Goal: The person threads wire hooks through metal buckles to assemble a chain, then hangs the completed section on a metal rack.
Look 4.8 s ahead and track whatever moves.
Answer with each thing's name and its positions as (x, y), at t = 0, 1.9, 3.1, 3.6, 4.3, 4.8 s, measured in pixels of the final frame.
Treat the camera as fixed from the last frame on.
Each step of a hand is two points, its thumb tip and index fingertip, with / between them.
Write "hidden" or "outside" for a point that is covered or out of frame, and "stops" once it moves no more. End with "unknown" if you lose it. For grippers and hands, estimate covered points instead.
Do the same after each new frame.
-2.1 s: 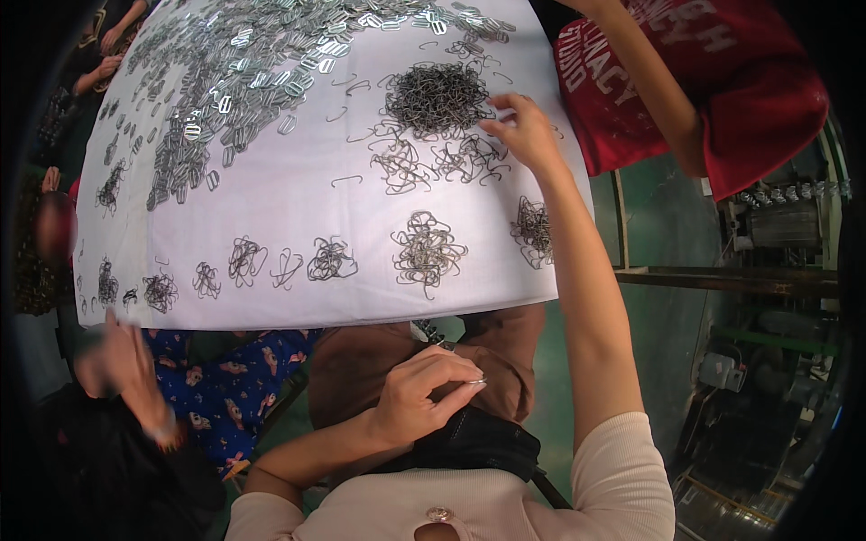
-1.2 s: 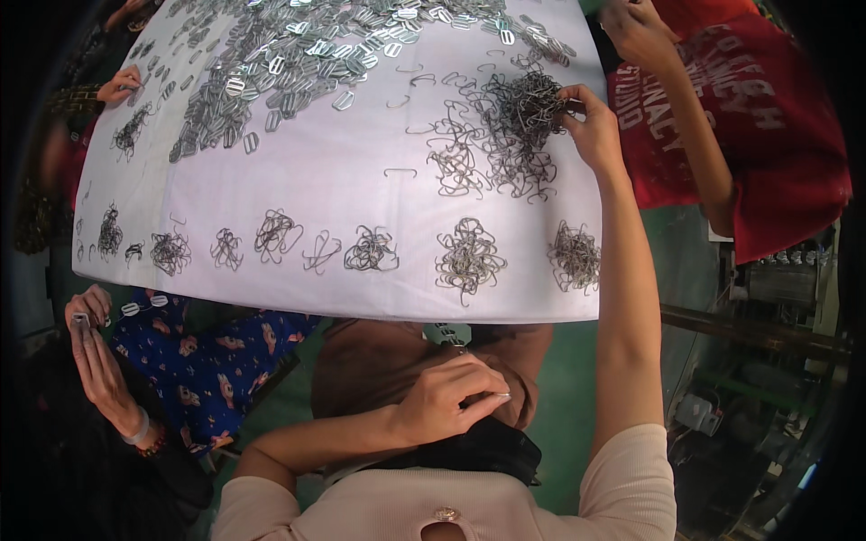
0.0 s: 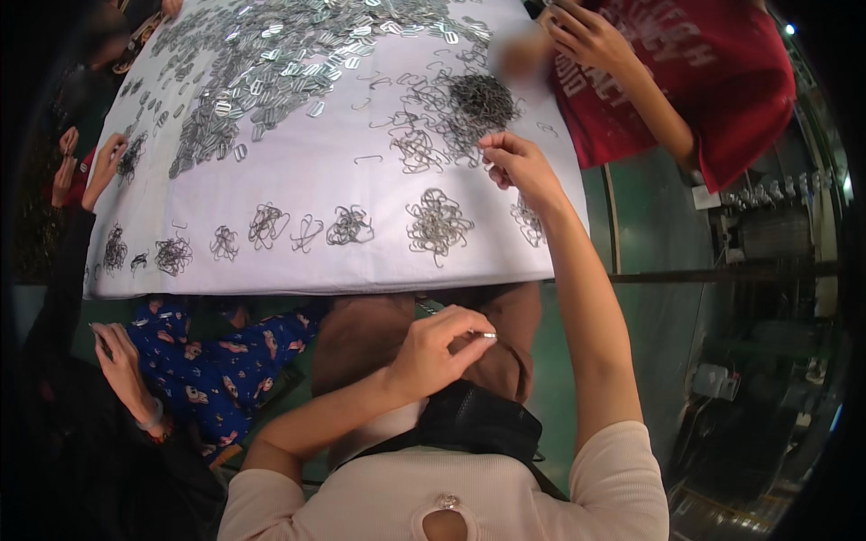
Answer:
first chain of metal buckles and wire hooks: (476, 333) hidden outside outside hidden hidden
left hand: (486, 340)/(488, 331) (566, 259)/(578, 254) (555, 237)/(572, 238) (548, 227)/(566, 231) (564, 246)/(590, 234) (504, 294)/(512, 287)

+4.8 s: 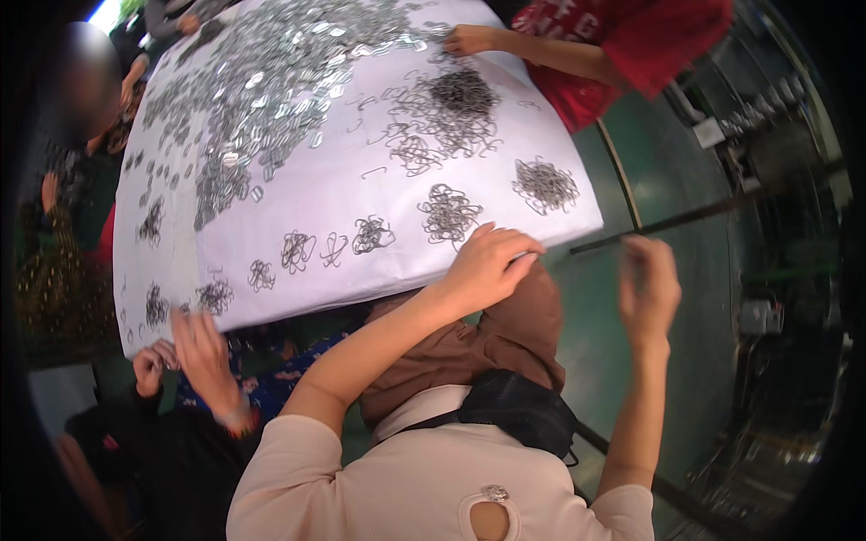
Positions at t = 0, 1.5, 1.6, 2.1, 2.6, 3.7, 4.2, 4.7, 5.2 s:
second chain of metal buckles and wire hooks: hidden (321, 135) (321, 135) (334, 140) (374, 165) (348, 160) (356, 165) (330, 166) (299, 184)
left hand: (531, 260)/(537, 252) (357, 244)/(354, 225) (349, 221)/(345, 205) (336, 145)/(326, 143) (375, 176)/(367, 174) (331, 150)/(331, 146) (303, 159)/(304, 154) (315, 156)/(311, 155) (291, 179)/(285, 176)
right hand: (630, 262)/(633, 249) (399, 103)/(392, 99) (399, 108)/(396, 105) (395, 144)/(395, 144) (381, 152)/(383, 155) (357, 157)/(361, 156) (357, 152)/(362, 152) (340, 166)/(346, 163) (375, 198)/(373, 193)

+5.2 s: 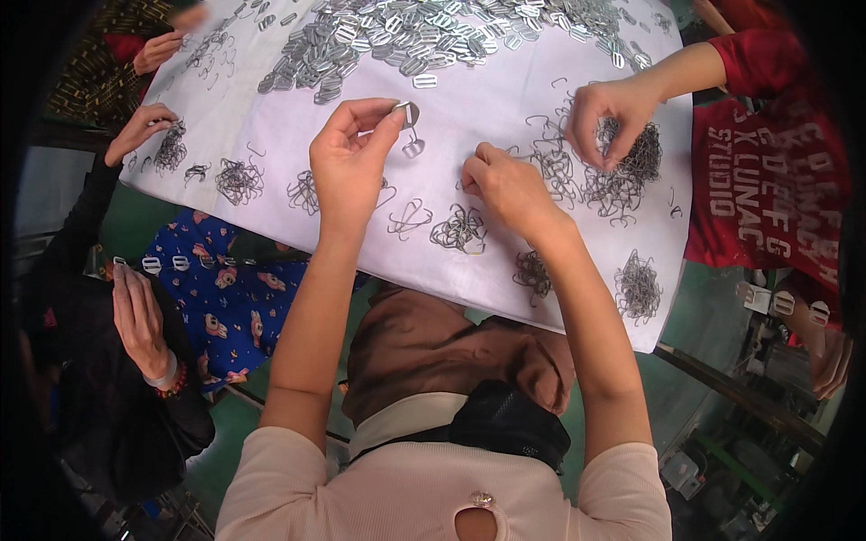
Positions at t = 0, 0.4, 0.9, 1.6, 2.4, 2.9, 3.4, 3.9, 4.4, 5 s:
second chain of metal buckles and wire hooks: (410, 131) (410, 145) (403, 143) (393, 136) (495, 155) (539, 148) (519, 164) (510, 174) (505, 164) (484, 126)
left hand: (402, 117)/(396, 107) (399, 133)/(393, 123) (395, 131)/(390, 121) (386, 116)/(381, 106) (465, 132)/(464, 119) (432, 88)/(425, 76) (424, 106)/(429, 91) (488, 109)/(489, 107) (475, 92)/(480, 80) (479, 106)/(475, 87)
right hand: (475, 186)/(477, 180) (421, 191)/(423, 182) (509, 230)/(513, 228) (458, 208)/(434, 177) (537, 128)/(554, 118) (579, 136)/(597, 127) (545, 148)/(564, 138) (530, 157)/(552, 146) (521, 150)/(540, 140) (487, 139)/(507, 130)

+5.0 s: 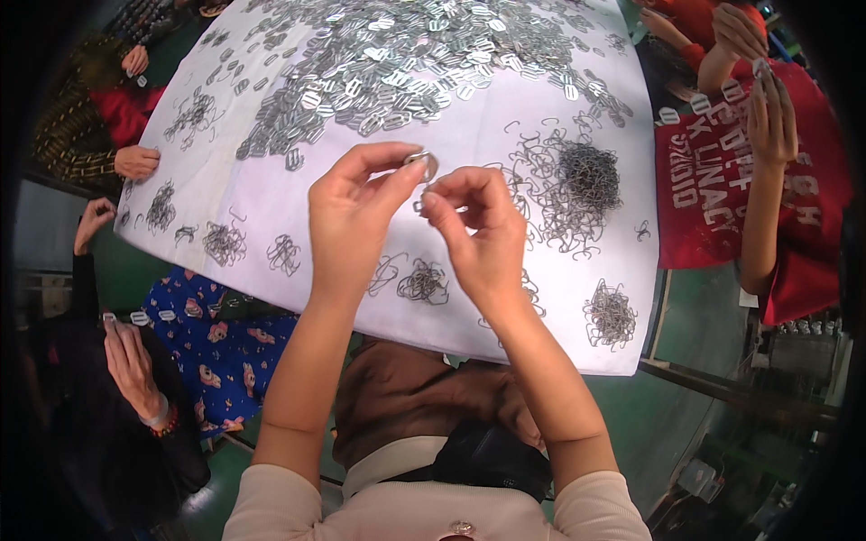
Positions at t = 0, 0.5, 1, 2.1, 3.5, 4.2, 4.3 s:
second chain of metal buckles and wire hooks: (424, 187) (360, 194) (368, 219) (438, 219) (481, 185) (447, 162) (444, 160)
left hand: (417, 169)/(414, 151) (341, 182)/(332, 156) (340, 211)/(325, 179) (438, 198)/(438, 174) (433, 95)/(429, 86) (435, 97)/(433, 82) (424, 96)/(423, 80)
right hand: (433, 197)/(450, 185) (518, 123)/(519, 116) (522, 255)/(519, 253) (495, 195)/(497, 173) (524, 158)/(541, 155) (511, 139)/(515, 132) (513, 141)/(515, 137)

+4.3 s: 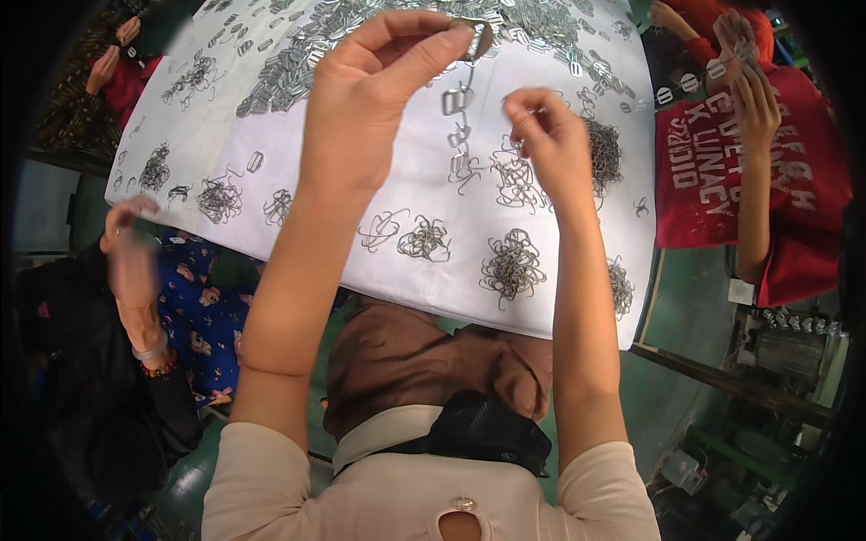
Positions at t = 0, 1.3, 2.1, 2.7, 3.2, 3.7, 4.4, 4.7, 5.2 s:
second chain of metal buckles and wire hooks: (459, 103) (496, 99) (562, 138) (714, 203) (677, 150) (541, 97) (500, 72) (448, 79) (404, 62)
left hand: (445, 40)/(443, 29) (370, 81)/(371, 71) (438, 229)/(430, 222) (571, 260)/(571, 253) (398, 96)/(389, 75) (394, 80)/(390, 73) outside outside outside
right hand: (520, 101)/(522, 98) (616, 45)/(620, 26) (711, 112)/(716, 83) (829, 235)/(828, 198) (775, 159)/(788, 133) (630, 41)/(650, 35) (546, 49)/(567, 37) (485, 167)/(483, 163) (468, 183)/(469, 176)

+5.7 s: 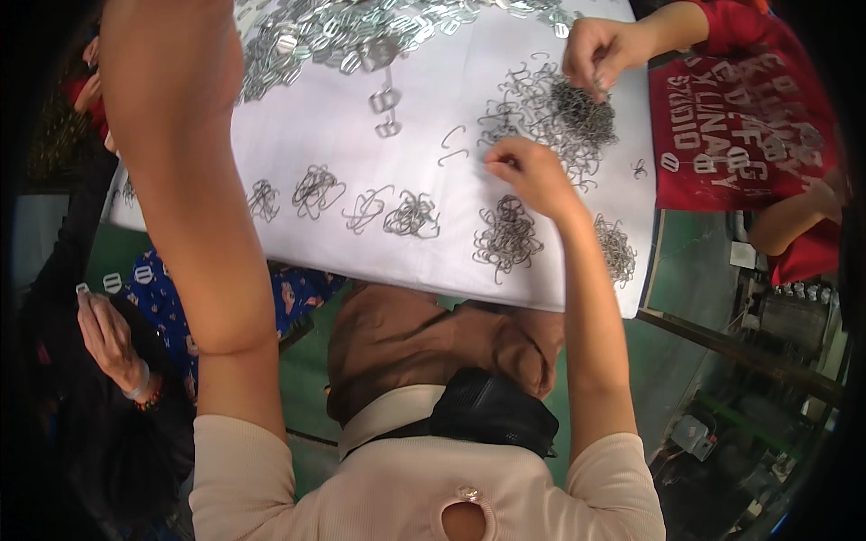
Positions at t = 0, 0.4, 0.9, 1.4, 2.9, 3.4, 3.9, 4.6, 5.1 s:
second chain of metal buckles and wire hooks: (356, 41) (355, 46) (326, 55) (302, 185) (466, 344) (480, 337) (480, 329) (486, 334) (485, 325)
right hand: (495, 176)/(497, 171) (489, 161)/(494, 157) (638, 160)/(640, 149) (625, 524)/outside (488, 142)/(494, 142) (521, 219)/(526, 220) (517, 208)/(520, 200) (475, 120)/(486, 122) (516, 228)/(529, 219)

